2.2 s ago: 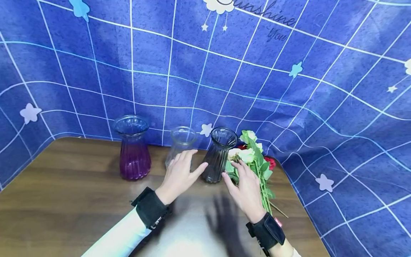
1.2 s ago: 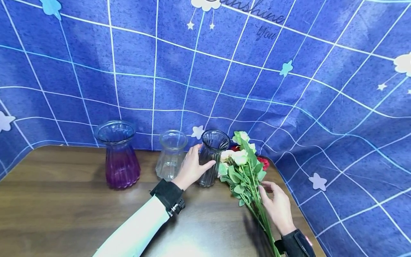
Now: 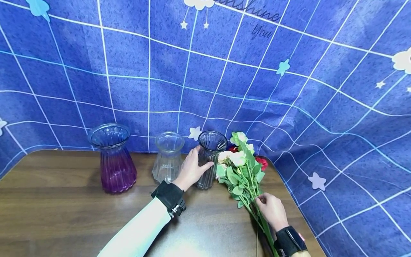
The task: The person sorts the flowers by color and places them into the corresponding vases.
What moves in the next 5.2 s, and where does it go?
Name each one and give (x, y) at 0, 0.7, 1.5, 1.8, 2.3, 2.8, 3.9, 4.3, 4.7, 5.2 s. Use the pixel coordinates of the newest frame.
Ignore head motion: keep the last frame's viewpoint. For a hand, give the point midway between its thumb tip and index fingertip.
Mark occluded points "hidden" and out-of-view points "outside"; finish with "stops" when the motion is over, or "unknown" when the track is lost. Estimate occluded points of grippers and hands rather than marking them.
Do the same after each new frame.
white rose: (249, 158) (247, 158) (250, 157) (255, 155) (265, 143) (270, 115) (285, 42) (280, 35) (271, 41) (260, 55)
right hand: (253, 199) (251, 199) (256, 197) (260, 194) (266, 185) (264, 158) (260, 80) (253, 71) (246, 78) (237, 88)

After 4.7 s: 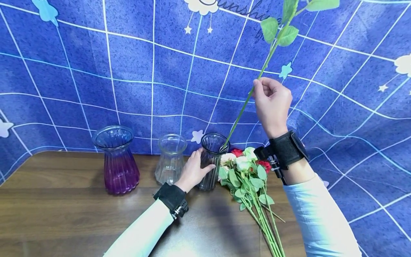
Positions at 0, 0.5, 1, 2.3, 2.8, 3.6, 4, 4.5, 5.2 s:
white rose: (275, 46) (264, 59) (253, 62) (240, 93) (241, 100) (245, 101) stops
right hand: (250, 82) (240, 91) (235, 97) (222, 129) (223, 133) (224, 132) (226, 134) (234, 136) (255, 157)

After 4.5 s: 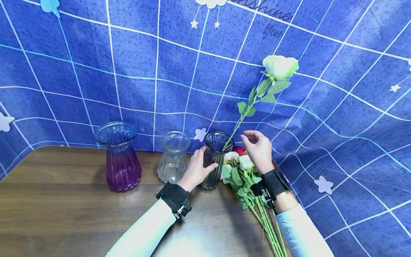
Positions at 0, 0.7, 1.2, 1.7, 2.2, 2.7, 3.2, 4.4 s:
white rose: (263, 173) (263, 173) (263, 173) (263, 173) (263, 173) (264, 173) (268, 175) (291, 158)
right hand: (238, 134) (259, 156) (272, 179) (272, 198) (268, 203) (267, 203) (270, 201) (284, 182)

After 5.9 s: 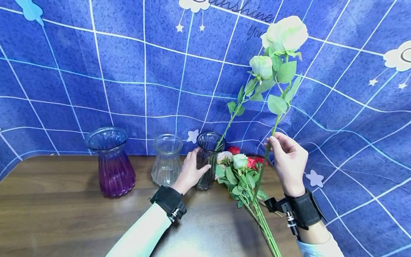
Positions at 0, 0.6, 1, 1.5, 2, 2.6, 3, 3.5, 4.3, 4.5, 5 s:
white rose: (281, 106) (274, 79) (272, 70) (273, 64) (267, 66) (259, 72) (253, 80) (244, 91) (238, 106) (238, 107) (234, 117)
right hand: (266, 136) (256, 111) (253, 98) (252, 89) (248, 89) (239, 95) (233, 102) (226, 114) (220, 128) (220, 129) (220, 135)

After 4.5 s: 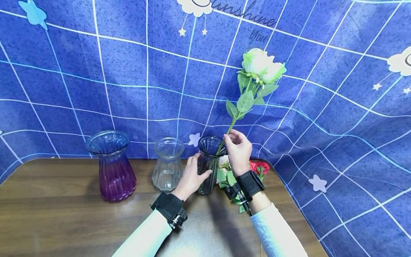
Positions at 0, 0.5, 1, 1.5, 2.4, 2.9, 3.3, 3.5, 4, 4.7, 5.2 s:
white rose: (240, 111) (236, 121) stops
right hand: (222, 133) (221, 138) (222, 136) (228, 139) (254, 159) (259, 187) (259, 203) (260, 209) (255, 214) (254, 216) (252, 212)

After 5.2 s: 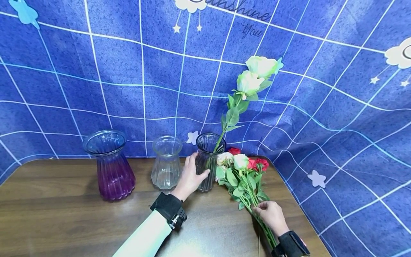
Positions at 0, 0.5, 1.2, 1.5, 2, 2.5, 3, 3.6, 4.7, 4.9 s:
white rose: (247, 181) (253, 179) (273, 159) (277, 150) (274, 122) (267, 100) (267, 78) (264, 63) (246, 75) (244, 81)
right hand: (251, 209) (256, 204) (267, 181) (269, 171) (263, 144) (255, 123) (253, 96) (251, 80) (232, 94) (230, 100)

